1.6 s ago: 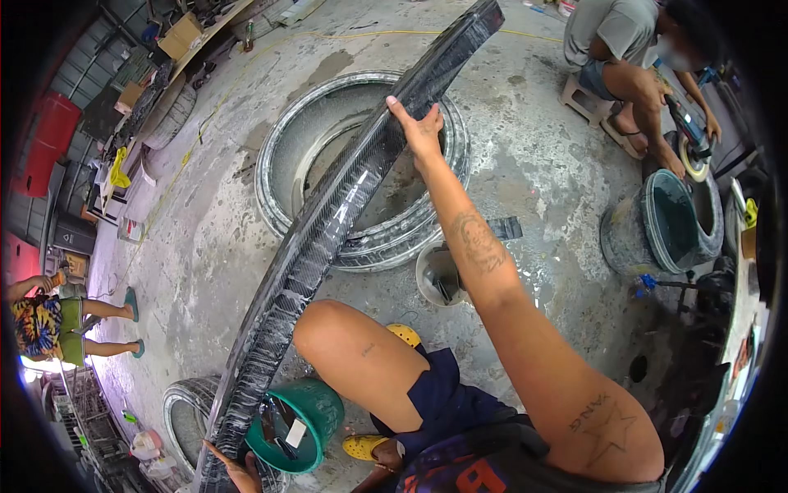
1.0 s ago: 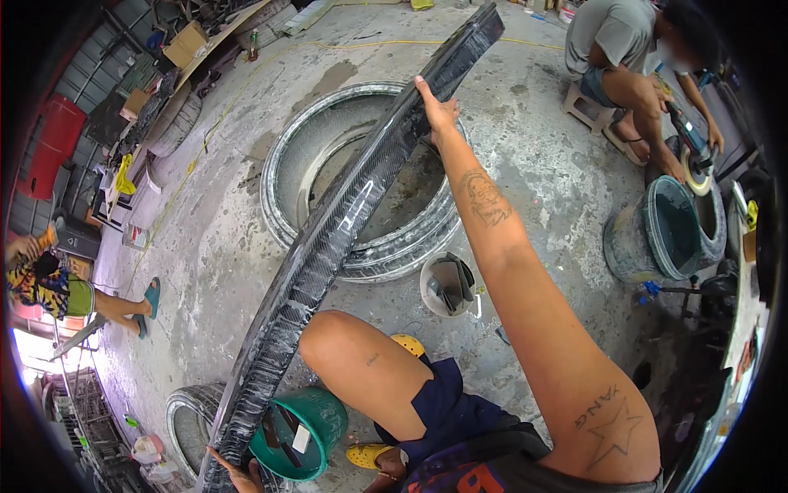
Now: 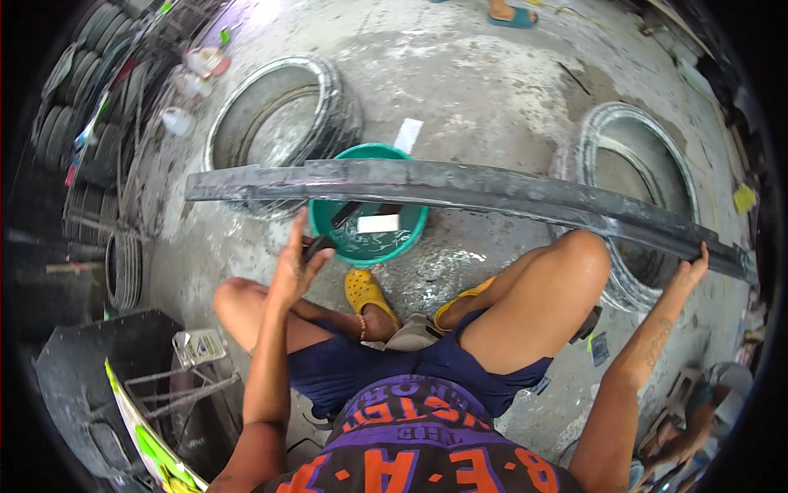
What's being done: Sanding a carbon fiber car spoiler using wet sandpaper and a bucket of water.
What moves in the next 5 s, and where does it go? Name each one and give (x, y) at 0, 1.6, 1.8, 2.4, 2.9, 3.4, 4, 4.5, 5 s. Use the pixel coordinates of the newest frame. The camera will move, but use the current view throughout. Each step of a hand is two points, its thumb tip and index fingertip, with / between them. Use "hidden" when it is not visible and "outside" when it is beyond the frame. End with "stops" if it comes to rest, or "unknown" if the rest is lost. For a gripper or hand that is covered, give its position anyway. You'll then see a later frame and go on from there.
carbon fiber spoiler: (449, 189) (444, 164) (443, 162) (570, 168) (604, 180) stops
black folded sandpaper: (316, 248) (352, 238) (359, 234) (360, 220) (350, 199) (384, 180) (506, 165) (350, 212) (352, 216)
left hand: (331, 250)/(302, 203) (366, 241)/(355, 217) (373, 236)/(364, 211) (367, 229)/(358, 208) (366, 208)/(361, 199) (395, 185)/(397, 167) (513, 179)/(517, 159) (356, 217)/(356, 201) (362, 221)/(361, 207)
right hand: (701, 241)/(706, 242) (679, 165)/(698, 179) (677, 165)/(701, 178) (663, 188)/(680, 201) (613, 185)/(625, 183) (522, 178)/(531, 156) (653, 201)/(664, 199) (625, 185)/(636, 185) (609, 169)/(632, 177)

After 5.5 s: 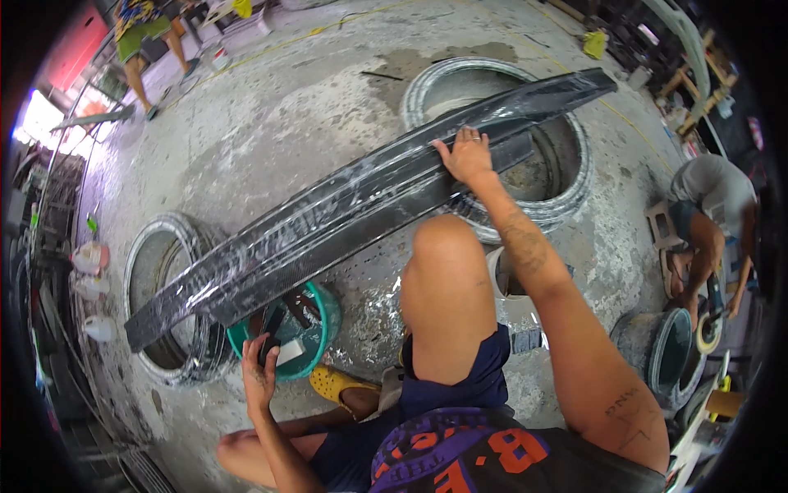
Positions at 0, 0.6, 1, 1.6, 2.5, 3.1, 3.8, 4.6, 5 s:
carbon fiber spoiler: (339, 212) (339, 212) (327, 207) (283, 244) stops
wooden sanding block: hidden hidden hidden hidden hidden hidden hidden (289, 369) (255, 352)
black folded sandpaper: (267, 350) (278, 341) (268, 352) (270, 351) (270, 354) (266, 364) (252, 351) (271, 325) (284, 313)
left hand: (277, 348)/(268, 337) (288, 342)/(275, 330) (277, 353)/(264, 341) (279, 350)/(267, 339) (276, 353)/(266, 342) (272, 361)/(264, 353) (259, 344)/(246, 334) (251, 339)/(263, 326) (241, 344)/(226, 337)
right hand: (432, 145)/(461, 132) (352, 169)/(352, 153) (484, 151)/(470, 124) (488, 150)/(471, 132) (485, 148)/(474, 134) (525, 119)/(521, 92) (417, 135)/(396, 115) (275, 327)/(276, 308) (301, 323)/(295, 312)

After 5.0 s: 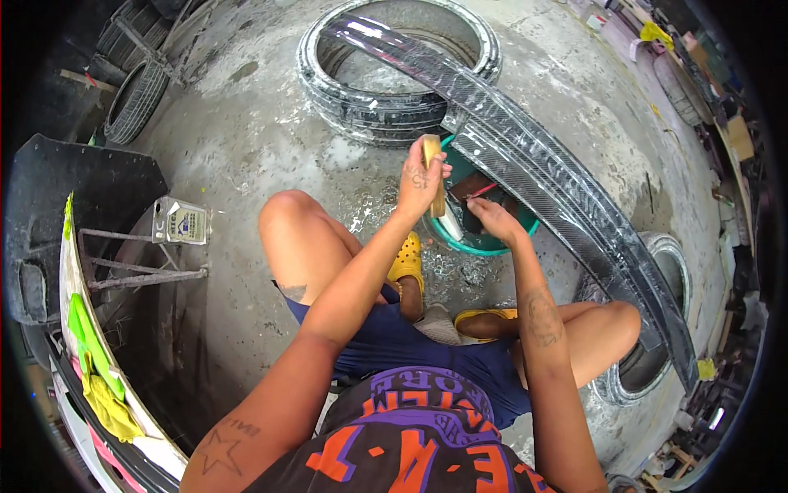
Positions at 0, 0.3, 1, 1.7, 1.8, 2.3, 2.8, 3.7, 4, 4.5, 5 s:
wooden sanding block: (433, 175) (442, 170) (443, 175) (445, 169) (445, 167) (438, 169) (465, 180) (441, 204) (441, 202) (439, 198) (428, 195)
dark grey sandpaper sheet: hidden hidden hidden hidden (474, 198) (490, 192) (528, 170) (528, 179) (531, 188) (528, 187) (511, 184)
yellow-backed sandpaper sheet: hidden hidden hidden hidden hidden (461, 222) (488, 197) (453, 162) (458, 158) (457, 157) (444, 157)
left hand: (440, 159)/(433, 136) (448, 170)/(436, 145) (447, 181)/(437, 153) (449, 173)/(439, 147) (450, 172)/(440, 147) (443, 159)/(438, 138) (484, 186)/(474, 169) (445, 171)/(439, 169) (441, 167)/(439, 164) (438, 164)/(437, 159) (425, 161)/(424, 158)
right hand: (471, 210)/(472, 199) (465, 213)/(471, 208) (457, 210)/(466, 207) (468, 221)/(479, 213) (472, 220)/(485, 209) (482, 211)/(487, 205) (508, 181)/(509, 177) (497, 190)/(509, 163) (500, 196)/(510, 167) (497, 198)/(504, 170) (516, 180)/(500, 170)

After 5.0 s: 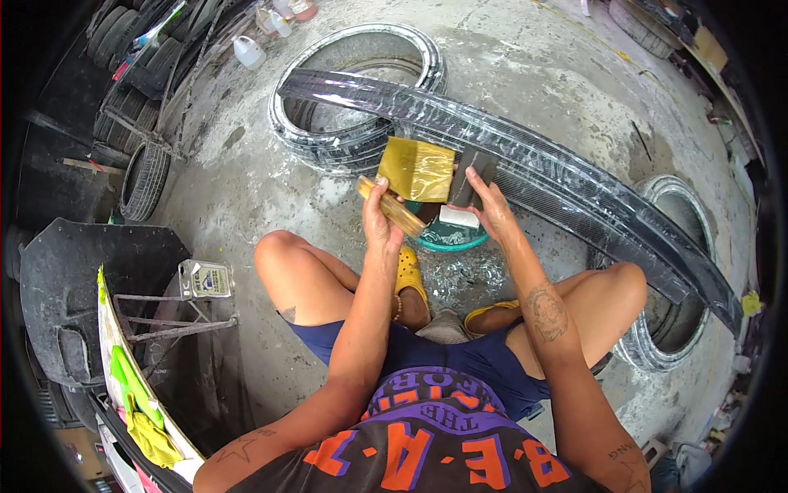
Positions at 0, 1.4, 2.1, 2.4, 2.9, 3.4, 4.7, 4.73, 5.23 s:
wooden sanding block: (394, 208) (558, 382) (488, 224) (416, 202) (405, 186) (407, 189) (410, 183) stops
dark grey sandpaper sheet: (472, 176) (471, 182) (458, 201) (454, 208) (450, 235) stops
yellow-backed sandpaper sheet: (416, 170) (444, 217) (444, 217) (444, 217) (444, 217) hidden hidden hidden hidden
left hand: (382, 179)/(383, 177) outside/(528, 420) (508, 256)/(515, 226) (423, 185)/(409, 171) (411, 187)/(393, 161) stops
right hand: (471, 170)/(459, 166) (497, 154)/(460, 175) (466, 187)/(459, 200) (453, 202)/(464, 205) (458, 211)/(462, 200) unknown

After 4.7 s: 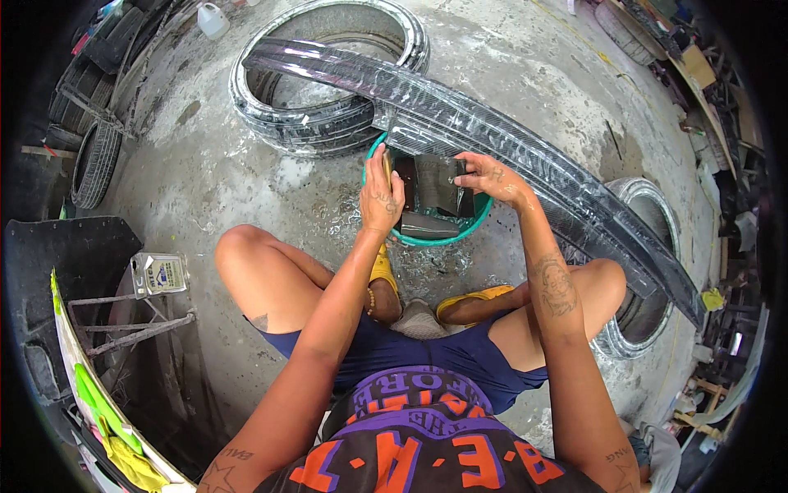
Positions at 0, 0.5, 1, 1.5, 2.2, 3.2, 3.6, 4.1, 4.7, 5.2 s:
large dark sandpaper sheet: (441, 184) (448, 178) (422, 199) hidden hidden hidden hidden hidden hidden hidden
small sandpaper scrap: hidden hidden hidden hidden hidden hidden (424, 205) (457, 194) (435, 191) hidden
left hand: (393, 173)/(380, 143) (390, 172)/(378, 144) (382, 170)/(366, 145) (391, 173)/(373, 145) (409, 172)/(390, 142) (394, 174)/(380, 147) (393, 173)/(377, 146) (392, 172)/(377, 145) stops
right hand: (456, 184)/(450, 167) (466, 175)/(467, 157) (447, 192)/(443, 189) (443, 195)/(448, 191) (436, 188)/(444, 179) (432, 191)/(440, 181) (432, 201)/(425, 196) (463, 189)/(454, 181) (445, 194)/(438, 184) (404, 190)/(407, 179)

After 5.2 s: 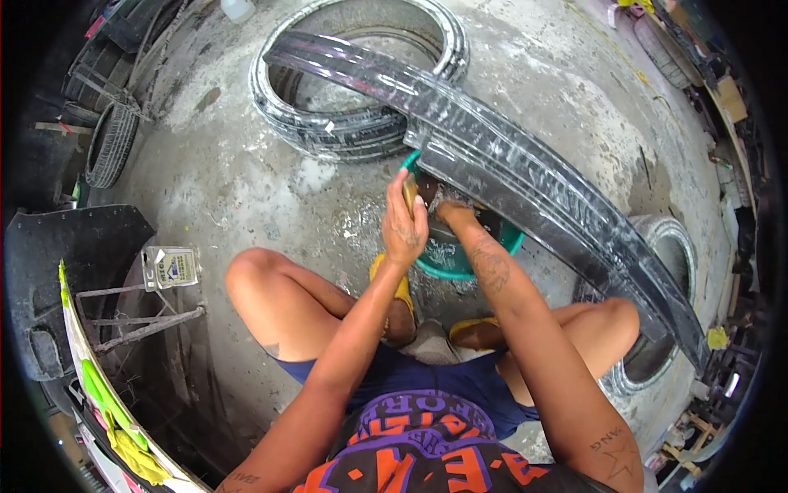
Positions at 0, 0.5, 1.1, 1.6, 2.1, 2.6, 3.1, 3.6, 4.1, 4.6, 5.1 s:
wooden sanding block: (410, 195) (412, 197) (410, 193) (424, 185) (445, 239) (449, 250) (449, 248) (437, 233) hidden hidden hidden
yellow-backed sandpaper sheet: hidden hidden hidden (476, 214) (465, 211) (456, 213) (450, 207) (433, 203) (419, 207) (415, 203) (404, 192)
left hand: (415, 198)/(401, 169) (417, 201)/(403, 173) (415, 197)/(400, 168) (427, 191)/(414, 162) (453, 205)/(453, 200) (427, 185)/(433, 184) (414, 181)/(419, 179) (409, 200)/(408, 188) (410, 205)/(409, 190) (404, 203)/(402, 187) (395, 191)/(389, 174)
right hand: (430, 205)/(433, 192) (426, 202)/(430, 192) (432, 225)/(430, 217) (486, 196)/(474, 194) (486, 199)/(468, 192) (485, 201)/(486, 175) (489, 196)/(487, 180) (443, 241)/(446, 236) (436, 222)/(441, 205) (421, 235)/(423, 218) (431, 255)/(429, 235)

